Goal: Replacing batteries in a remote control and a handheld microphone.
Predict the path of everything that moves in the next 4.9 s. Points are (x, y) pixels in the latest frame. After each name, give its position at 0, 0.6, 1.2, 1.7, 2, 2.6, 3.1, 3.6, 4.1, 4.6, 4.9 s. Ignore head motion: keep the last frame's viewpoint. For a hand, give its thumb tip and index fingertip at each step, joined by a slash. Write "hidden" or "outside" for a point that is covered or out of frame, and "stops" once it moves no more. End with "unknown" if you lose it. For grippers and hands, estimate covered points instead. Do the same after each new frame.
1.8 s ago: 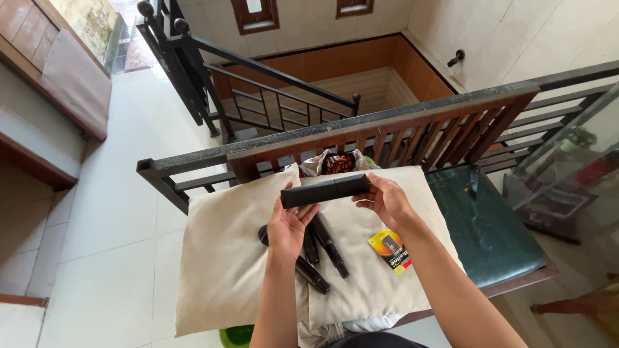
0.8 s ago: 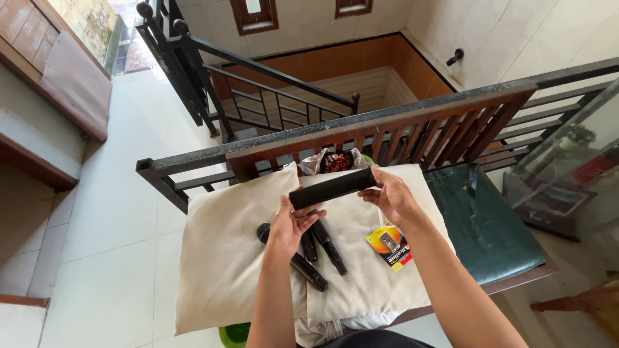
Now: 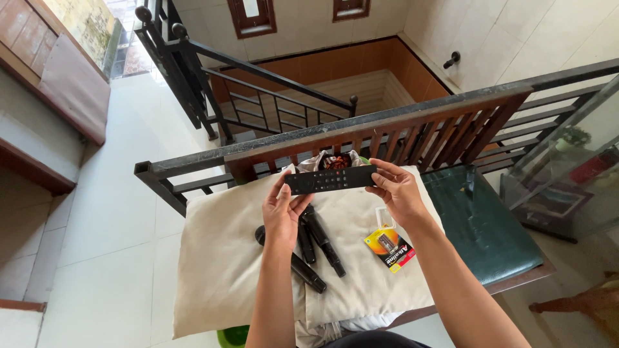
black remote control: (331, 180) (329, 184) (331, 188) (328, 182) (332, 177) (324, 159) (339, 215) (341, 233) stops
left hand: (285, 183)/(291, 172) (283, 188)/(292, 180) (295, 195)/(289, 181) (287, 187)/(291, 175) (286, 177)/(299, 176) (280, 139)/(282, 125) (305, 192)/(306, 184) (301, 241)/(301, 240) (306, 249)/(306, 248) (292, 230)/(291, 226) (332, 233)/(332, 229)
right hand: (375, 175)/(372, 161) (375, 179)/(371, 174) (373, 183)/(375, 166) (373, 180)/(373, 160) (373, 176)/(376, 156) (361, 162)/(357, 147) (343, 217)/(342, 209) (344, 234)/(347, 228) (321, 262)/(331, 243) (324, 264)/(333, 244) (374, 242)/(381, 238)

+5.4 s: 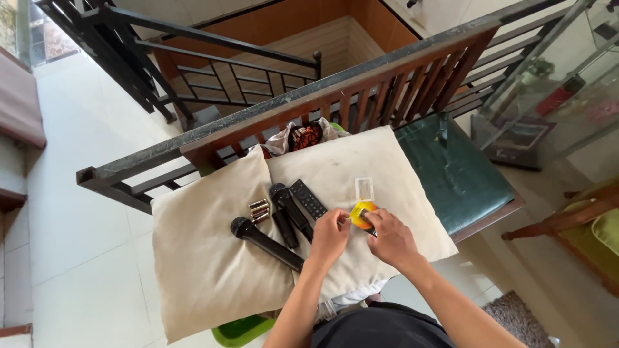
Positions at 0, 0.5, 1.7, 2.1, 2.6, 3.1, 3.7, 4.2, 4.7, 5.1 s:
black microphone with open battery compartment: (295, 213) (295, 213) (295, 213) (297, 223) (301, 223) (300, 215) (240, 184) (238, 189) (243, 190) (243, 188)
yellow alkaline battery pack: (368, 218) (366, 221) (387, 213) (362, 270) stops
gold and black AA battery: hidden hidden (353, 223) (352, 218) (350, 211) (353, 204) (356, 146) (348, 147) (349, 152) (349, 152)
left hand: (348, 221)/(347, 216) (361, 230)/(355, 218) (291, 212)/(286, 210) (298, 215)/(281, 213) (309, 213)/(286, 213) (303, 204)/(298, 209) (233, 174)/(230, 171) (231, 181)/(225, 177) (238, 179)/(232, 180) (225, 181)/(234, 176)
right hand: (369, 239)/(366, 216) (374, 216)/(370, 209) (365, 215)/(364, 211) (340, 223)/(349, 221) (343, 215)/(349, 214) (345, 209)/(348, 211) (364, 143)/(356, 130) (357, 146)/(350, 136) (359, 144)/(354, 144) (357, 148)/(348, 138)

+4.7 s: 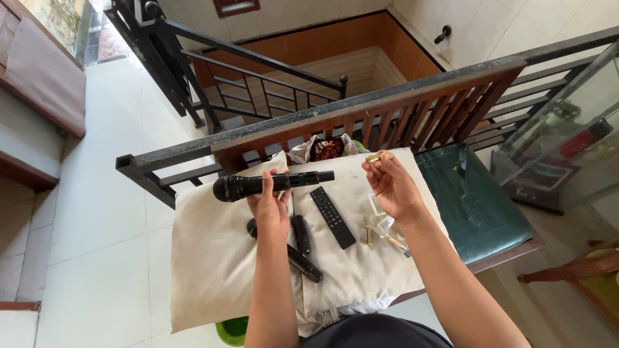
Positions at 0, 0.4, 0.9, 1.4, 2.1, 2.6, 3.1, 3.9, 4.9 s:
black microphone with open battery compartment: (274, 183) (275, 181) (275, 181) (278, 178) (285, 180) (287, 182) (287, 180) (288, 181) (297, 186)
gold and black AA battery: (374, 159) (374, 160) (373, 164) (374, 165) (338, 185) (337, 189) (333, 182) (324, 184) (328, 191)
left hand: (267, 174)/(260, 176) (256, 175)/(263, 173) (251, 175)/(265, 173) (269, 165)/(264, 168) (294, 168)/(277, 170) (293, 171)/(276, 172) (294, 169)/(277, 169) (290, 169)/(278, 168) (299, 175)/(285, 173)
right hand: (385, 153)/(379, 153) (383, 157)/(374, 147) (381, 157)/(373, 153) (382, 160)/(373, 149) (338, 189)/(335, 181) (338, 193)/(332, 185) (337, 185)/(332, 179) (331, 175)/(328, 168) (330, 190)/(329, 196)

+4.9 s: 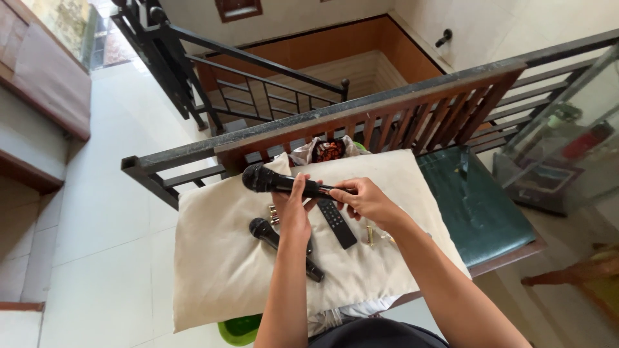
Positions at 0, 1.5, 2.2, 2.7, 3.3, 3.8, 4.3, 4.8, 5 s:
black microphone with open battery compartment: (298, 187) (304, 187) (284, 191) stops
gold and black AA battery: (369, 235) (369, 235) (364, 208) (361, 192) (366, 174) stops
left hand: (300, 176)/(287, 173) (307, 178)/(297, 177) (278, 182)/(272, 184) (274, 182)/(270, 185) stops
right hand: (331, 190)/(330, 196) (340, 189)/(336, 197) (362, 232)/(366, 226) (365, 186)/(358, 185) (375, 169)/(367, 162) (374, 169)/(367, 163) (374, 171)/(367, 164) stops

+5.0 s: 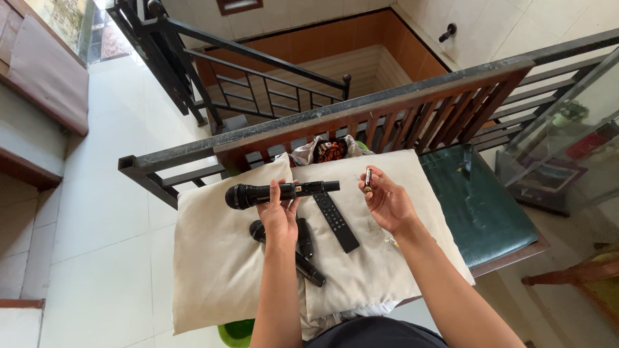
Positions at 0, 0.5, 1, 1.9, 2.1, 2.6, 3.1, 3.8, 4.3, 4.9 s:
black microphone with open battery compartment: (282, 191) (283, 190) (285, 190) (290, 189) (291, 190) (290, 189) (290, 188) (291, 189) (294, 192) (295, 193)
gold and black AA battery: (368, 179) (370, 181) (371, 178) (335, 191) (341, 186) (343, 182) (340, 186) (331, 193) (322, 194) (327, 200)
left hand: (273, 183)/(268, 184) (274, 182)/(268, 183) (277, 181)/(272, 185) (291, 179)/(280, 179) (292, 179)/(281, 179) (285, 179)/(278, 181) (292, 178)/(275, 176) (288, 178)/(280, 180) (287, 181)/(283, 182) (296, 183)/(291, 183)
right hand: (375, 174)/(370, 168) (377, 175)/(371, 167) (378, 172)/(369, 166) (339, 191)/(338, 186) (347, 185)/(345, 182) (350, 182)/(351, 178) (348, 186)/(346, 181) (338, 194)/(337, 190) (332, 193)/(330, 190) (335, 197)/(333, 199)

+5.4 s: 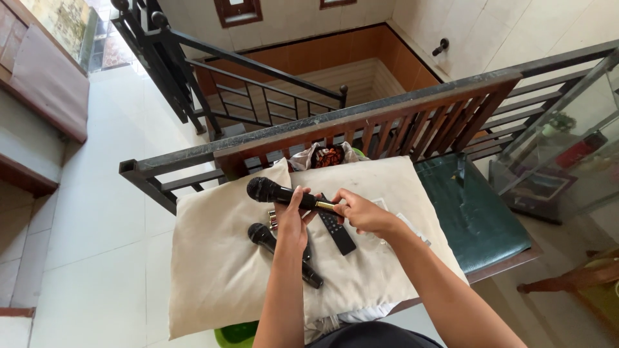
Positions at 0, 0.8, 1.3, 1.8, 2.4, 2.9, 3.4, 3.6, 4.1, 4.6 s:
black microphone with open battery compartment: (300, 199) (302, 198) (312, 188) (316, 191) (316, 191) (316, 191) (316, 190) (316, 190) (314, 190) (310, 186)
gold and black AA battery: (326, 206) (327, 202) (340, 186) stops
left hand: (298, 190)/(295, 188) (298, 189)/(292, 188) (243, 200)/(282, 176) (257, 202)/(283, 184) (257, 201)/(282, 185) (256, 202)/(282, 186) (256, 202)/(284, 186) (255, 202)/(284, 185) (254, 201)/(284, 185) (275, 191)/(283, 176)
right hand: (336, 208)/(334, 209) (335, 204)/(330, 201) (367, 175)/(355, 178) (380, 176)/(362, 171) (378, 178)/(362, 170) (376, 178)/(360, 171) (374, 179)/(360, 170) (374, 179)/(359, 170) (372, 180)/(358, 171) (372, 174)/(357, 173)

